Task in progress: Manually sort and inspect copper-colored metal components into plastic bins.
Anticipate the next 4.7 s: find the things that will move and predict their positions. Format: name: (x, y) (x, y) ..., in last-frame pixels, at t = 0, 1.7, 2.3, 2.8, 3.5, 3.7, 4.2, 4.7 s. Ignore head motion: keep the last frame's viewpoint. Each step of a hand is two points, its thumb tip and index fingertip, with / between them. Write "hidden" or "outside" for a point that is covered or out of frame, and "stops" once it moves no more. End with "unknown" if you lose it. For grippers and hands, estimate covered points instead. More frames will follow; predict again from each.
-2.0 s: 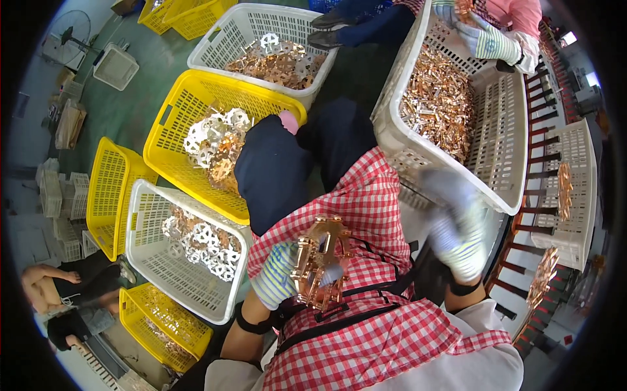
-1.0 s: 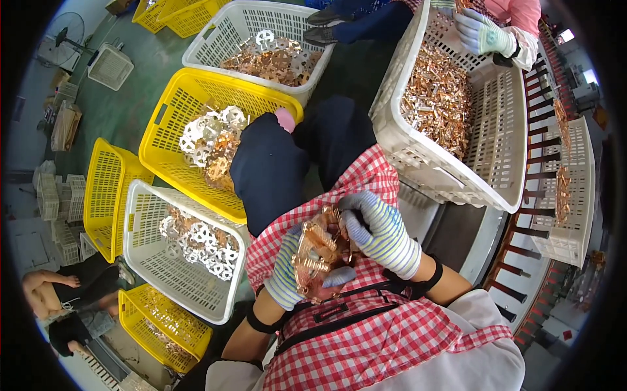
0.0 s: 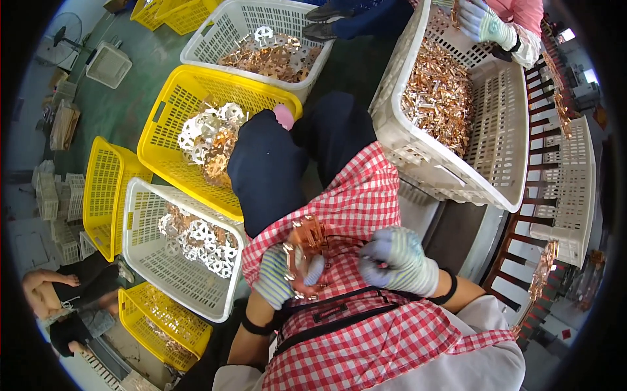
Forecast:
round copper disc with clips: (305, 258) (317, 267) (311, 263) (312, 264) (323, 274) (302, 265) (239, 211) hidden
left hand: (328, 264)/(320, 241) (332, 264)/(326, 247) (313, 258)/(315, 243) (321, 257)/(321, 244) (335, 271)/(331, 253) (314, 263)/(311, 242) (240, 214)/(241, 199) (173, 174)/(191, 150)
right hand: (359, 259)/(362, 258) (332, 235)/(340, 229) (332, 231)/(336, 229) (329, 233)/(332, 232) (342, 242)/(346, 252) (400, 238)/(406, 233) (486, 159)/(495, 142) (536, 261)/(532, 235)

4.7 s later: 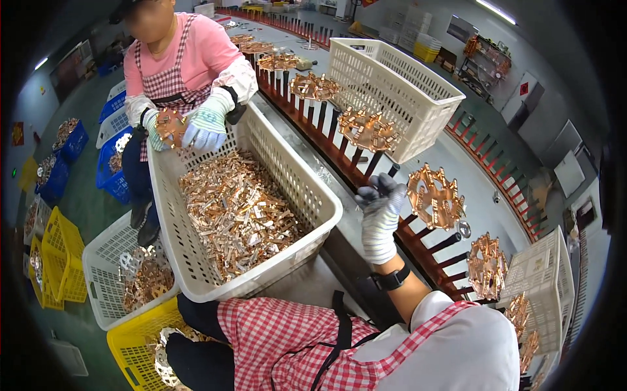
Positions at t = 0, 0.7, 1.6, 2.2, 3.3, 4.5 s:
round copper disc with clips: (435, 196) (385, 117) outside outside outside outside
left hand: outside outside/(191, 376) outside outside outside outside
right hand: (405, 185)/(380, 177) (371, 163)/(356, 154) outside outside outside outside

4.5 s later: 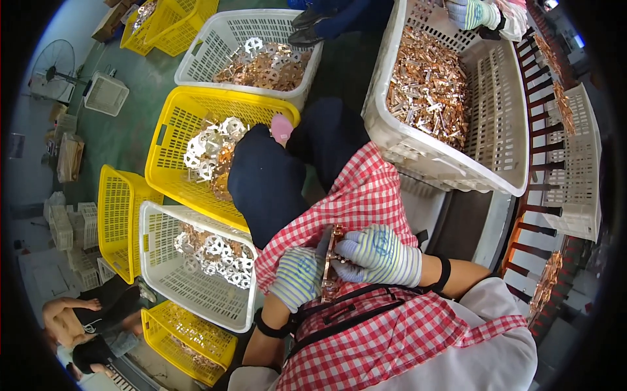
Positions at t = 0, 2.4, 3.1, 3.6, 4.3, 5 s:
round copper disc with clips: (331, 264) (319, 241) (323, 273) (311, 269) (329, 273) (320, 269)
left hand: (325, 268)/(324, 233) (322, 263)/(317, 235) (324, 272)/(331, 252) (316, 275)/(312, 260) (331, 276)/(323, 265) (332, 278)/(321, 268)
right hand: (336, 264)/(335, 253) (352, 213)/(337, 196) (338, 236)/(343, 229) (364, 231)/(361, 225) (339, 251)/(345, 244) (328, 259)/(322, 249)

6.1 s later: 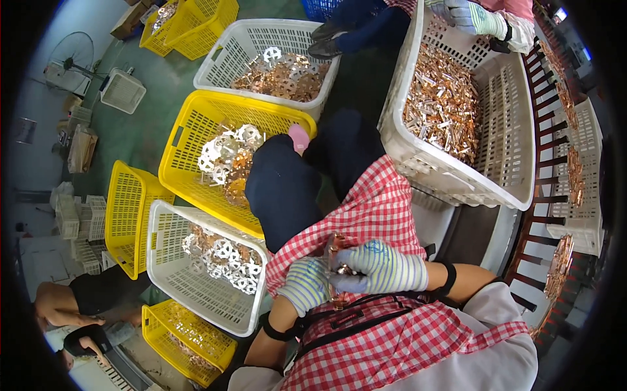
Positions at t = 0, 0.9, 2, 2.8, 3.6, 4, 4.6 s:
round copper disc with clips: (558, 269) (558, 269) (329, 209) (302, 300) (315, 308) (312, 297) (318, 306)
left hand: (334, 282)/(327, 267) (254, 207)/(263, 185) (312, 258)/(308, 229) (301, 313)/(300, 273) (307, 316)/(310, 290) (310, 315)/(311, 281) (314, 315)/(315, 298)
right hand: (335, 282)/(333, 271) (555, 227)/(549, 204) (354, 260)/(333, 254) (310, 297)/(310, 277) (322, 301)/(323, 291) (347, 300)/(341, 300) (310, 311)/(318, 298)

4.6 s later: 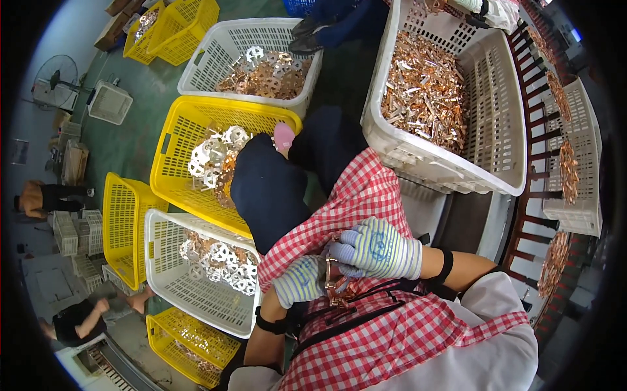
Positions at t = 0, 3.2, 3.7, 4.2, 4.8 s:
round copper disc with clips: (336, 274) (315, 269) (330, 273) (340, 279) (327, 280)
left hand: (335, 281)/(332, 266) (328, 284)/(329, 242) (341, 279)/(337, 254) (342, 284)/(330, 260) (335, 279)/(335, 264)
right hand: (335, 267)/(340, 253) (364, 209)/(357, 201) (343, 239)/(346, 232) (360, 242)/(363, 246) (328, 255)/(327, 244)

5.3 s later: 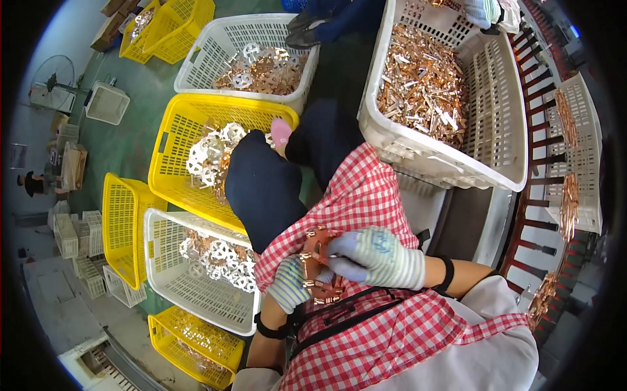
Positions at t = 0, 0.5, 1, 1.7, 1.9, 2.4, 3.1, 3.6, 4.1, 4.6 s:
round copper disc with clips: (322, 266) (332, 267) (324, 260) (319, 262) (321, 258) (324, 253) (335, 252) (317, 254) hidden hidden
round copper disc with clips: hidden hidden hidden hidden hidden hidden hidden (547, 328) (547, 328) (587, 247)
left hand: (327, 270)/(325, 259) (335, 278)/(318, 265) (326, 265)/(322, 256) (327, 261)/(322, 241) (331, 259)/(326, 242) (325, 257)/(328, 243) (339, 262)/(337, 249) (293, 251)/(314, 223) (181, 210)/(199, 182) (185, 196)/(206, 166)
right hand: (336, 267)/(336, 254) (332, 272)/(333, 259) (338, 275)/(336, 270) (379, 265)/(373, 261) (483, 158)/(476, 156) (366, 246)/(371, 223) (341, 295)/(343, 287) (456, 158)/(457, 150) (551, 230)/(545, 208) (564, 256)/(562, 240)

